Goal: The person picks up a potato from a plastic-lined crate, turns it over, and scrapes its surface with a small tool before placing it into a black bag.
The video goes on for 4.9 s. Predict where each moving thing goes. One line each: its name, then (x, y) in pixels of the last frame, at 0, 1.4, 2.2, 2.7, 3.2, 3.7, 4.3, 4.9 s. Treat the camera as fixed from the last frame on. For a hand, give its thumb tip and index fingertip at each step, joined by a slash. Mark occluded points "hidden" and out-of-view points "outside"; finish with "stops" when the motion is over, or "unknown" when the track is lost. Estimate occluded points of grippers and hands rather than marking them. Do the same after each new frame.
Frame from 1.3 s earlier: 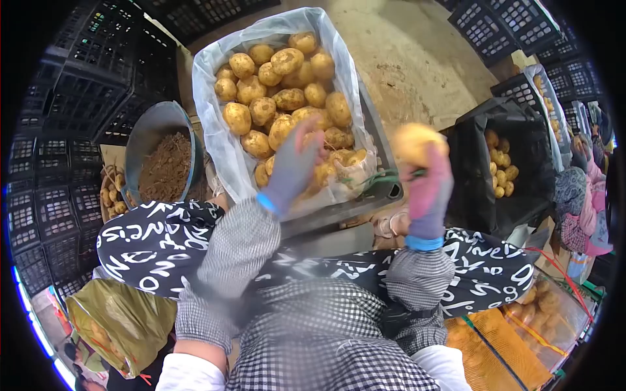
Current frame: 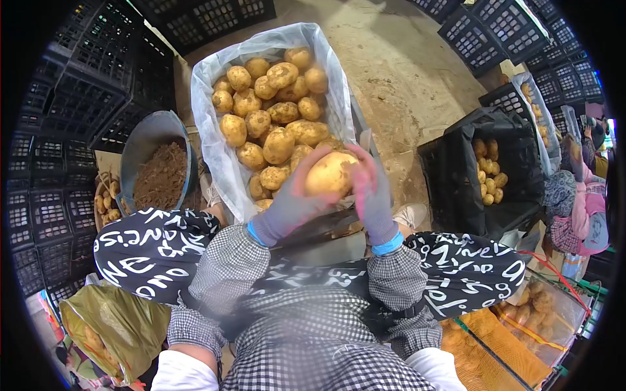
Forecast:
large oval potato: (331, 173) (330, 184) (326, 174) (323, 176) (324, 179) (321, 180) (320, 181) (325, 178)
left hand: (336, 198)/(328, 149) (334, 199)/(330, 157) (330, 200)/(311, 146) (333, 204)/(318, 150) (333, 205)/(318, 154) (331, 207)/(315, 158) (330, 209)/(314, 155) (329, 197)/(318, 152)
right hand: (347, 167)/(348, 150) (339, 173)/(337, 161) (326, 193)/(337, 154) (350, 166)/(339, 155) (343, 172)/(339, 156) (346, 165)/(342, 160) (364, 157)/(354, 151) (355, 161)/(344, 149)

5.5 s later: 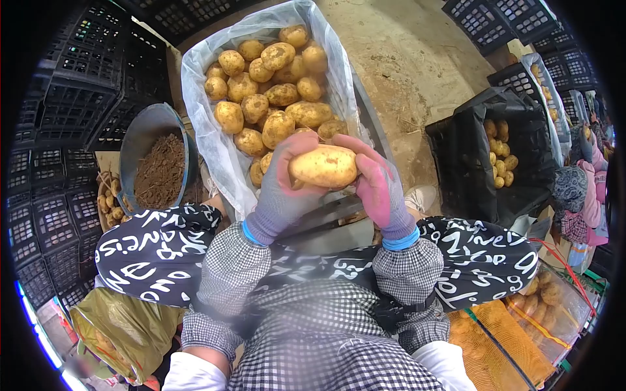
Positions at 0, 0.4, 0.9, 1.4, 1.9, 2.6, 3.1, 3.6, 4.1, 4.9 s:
large oval potato: (324, 166) (309, 166) (323, 165) (318, 160) (317, 160) (314, 165) (310, 167) (374, 157) (500, 150) hidden
small round potato: (310, 88) (310, 88) (310, 88) (310, 88) (310, 88) (310, 88) (310, 88) (310, 88) (311, 79) (363, 167)
small knife with green cord: hidden hidden hidden hidden (347, 159) (327, 149) (324, 155) (427, 149) (482, 150) (388, 167)
left hand: (326, 189)/(312, 142) (322, 180)/(293, 140) (330, 196)/(312, 133) (330, 191)/(304, 130) (290, 144)/(322, 148) (320, 193)/(303, 152) (287, 147)/(311, 161) (349, 146)/(357, 132) (313, 98)/(316, 80) (360, 153)/(361, 128)
right hand: (363, 159)/(339, 141) (337, 184)/(331, 142) (357, 159)/(342, 140) (360, 148)/(339, 135) (336, 167)/(342, 133) (337, 173)/(331, 140) (332, 180)/(322, 154) (381, 151)/(380, 139) (511, 158)/(505, 149) (369, 175)/(374, 133)

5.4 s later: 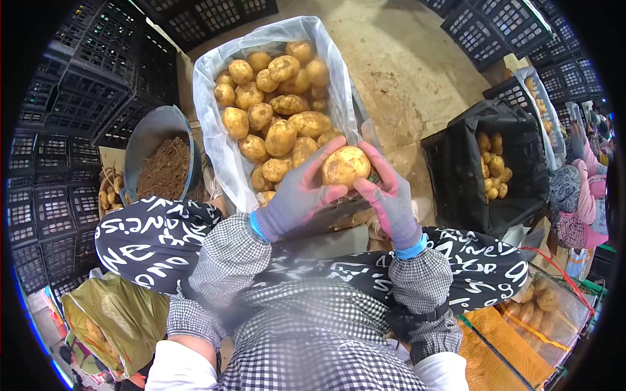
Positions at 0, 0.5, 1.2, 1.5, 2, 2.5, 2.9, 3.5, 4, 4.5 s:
small round potato: (345, 168) (348, 168) (342, 168) (371, 159) hidden hidden hidden hidden hidden hidden
oblong spotted potato: (284, 68) (284, 68) (284, 68) (284, 68) (292, 70) (349, 159) (344, 169) (330, 163) (329, 163) (326, 166)
small knife with green cord: (371, 138) (370, 136) (370, 135) (370, 132) (454, 154) (379, 134) (367, 138) (329, 167) stops
left hand: (347, 191)/(339, 142) (337, 167)/(341, 149) (343, 183)/(341, 146) (331, 136)/(337, 131) (299, 71)/(286, 61) (352, 161)/(343, 140) (318, 152)/(338, 153) (336, 187)/(329, 140) (333, 187)/(321, 138) (332, 187)/(320, 139)
right hand: (362, 179)/(364, 146) (344, 189)/(358, 145) (348, 192)/(359, 145) (370, 170)/(383, 146) (475, 149)/(468, 136) (357, 171)/(368, 141) (359, 176)/(361, 150) (346, 183)/(341, 157) stops

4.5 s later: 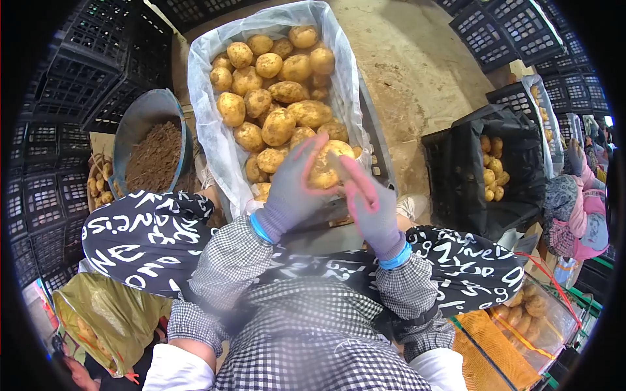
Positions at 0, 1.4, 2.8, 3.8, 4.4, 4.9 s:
oblong spotted potato: (331, 163) (339, 167) (329, 155) (335, 156) (343, 144) (504, 155)
small knife with green cord: (337, 164) (380, 138) (403, 133) (359, 148) (371, 150) (479, 156)
left hand: (336, 187)/(327, 134) (335, 176)/(336, 141) (334, 173)/(317, 123) (338, 175)/(318, 133) (324, 146)/(322, 123) (267, 77)/(279, 52)
right hand: (352, 183)/(349, 158) (354, 183)/(353, 147) (376, 168)/(393, 136) (358, 173)/(359, 146) (383, 160)/(376, 144) (505, 166)/(504, 156)

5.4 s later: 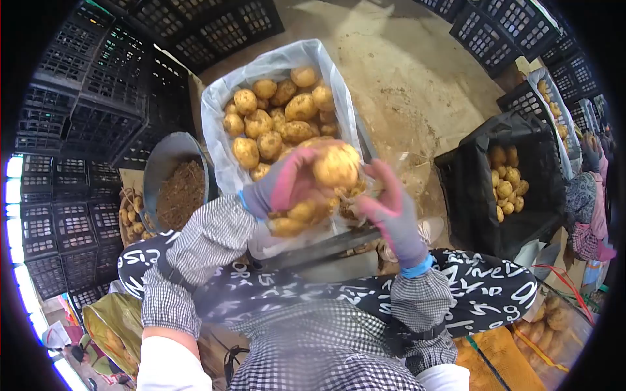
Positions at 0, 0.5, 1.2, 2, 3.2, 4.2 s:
round yellow potato: (335, 166) (335, 214) (337, 215) (335, 202) hidden hidden
yellow potato: (324, 98) (324, 98) (324, 98) (324, 98) (323, 102) (339, 204)
small knife with green cord: (442, 174) (363, 177) (370, 176) (377, 176) (464, 167) (369, 177)
left hand: (318, 141)/(342, 144) (330, 215)/(328, 175) (333, 214)/(334, 184) (340, 223)/(331, 172) (340, 114)/(323, 94) (336, 214)/(338, 182)
right hand: (365, 200)/(375, 166) (339, 239)/(350, 182) (362, 200)/(341, 207) (348, 221)/(354, 179) (447, 182)/(449, 164) (356, 205)/(356, 185)

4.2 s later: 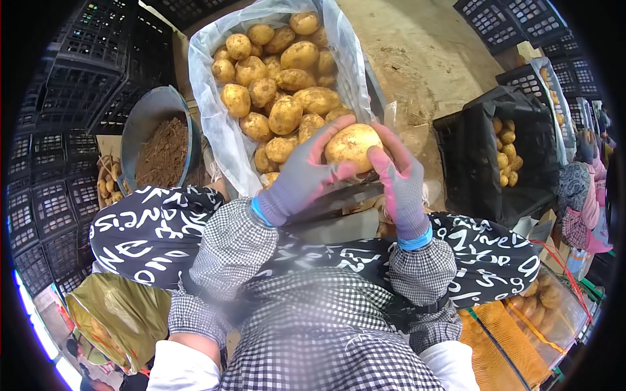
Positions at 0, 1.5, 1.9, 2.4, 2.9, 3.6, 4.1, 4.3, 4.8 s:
large plump potato: (286, 114) (343, 127) (352, 157) (353, 160) (356, 155) (360, 162) (356, 161) (354, 166) (368, 154)
small knife with green cord: (390, 119) (544, 142) hidden hidden hidden (390, 117) (380, 120) (373, 128) hidden
left hand: (356, 155)/(354, 122) (334, 94)/(342, 94) (364, 194)/(338, 117) (343, 158)/(341, 121) (358, 179)/(346, 119) (345, 168)/(348, 122) (354, 158)/(357, 126) (349, 151)/(356, 136) (358, 173)/(354, 116)
right hand: (377, 148)/(372, 128) (500, 179)/(520, 145) (356, 193)/(369, 141) (365, 187)/(373, 145) (377, 169)/(371, 146) (362, 203)/(379, 133) (360, 197)/(375, 133) (359, 198)/(373, 136) (409, 160)/(361, 150)

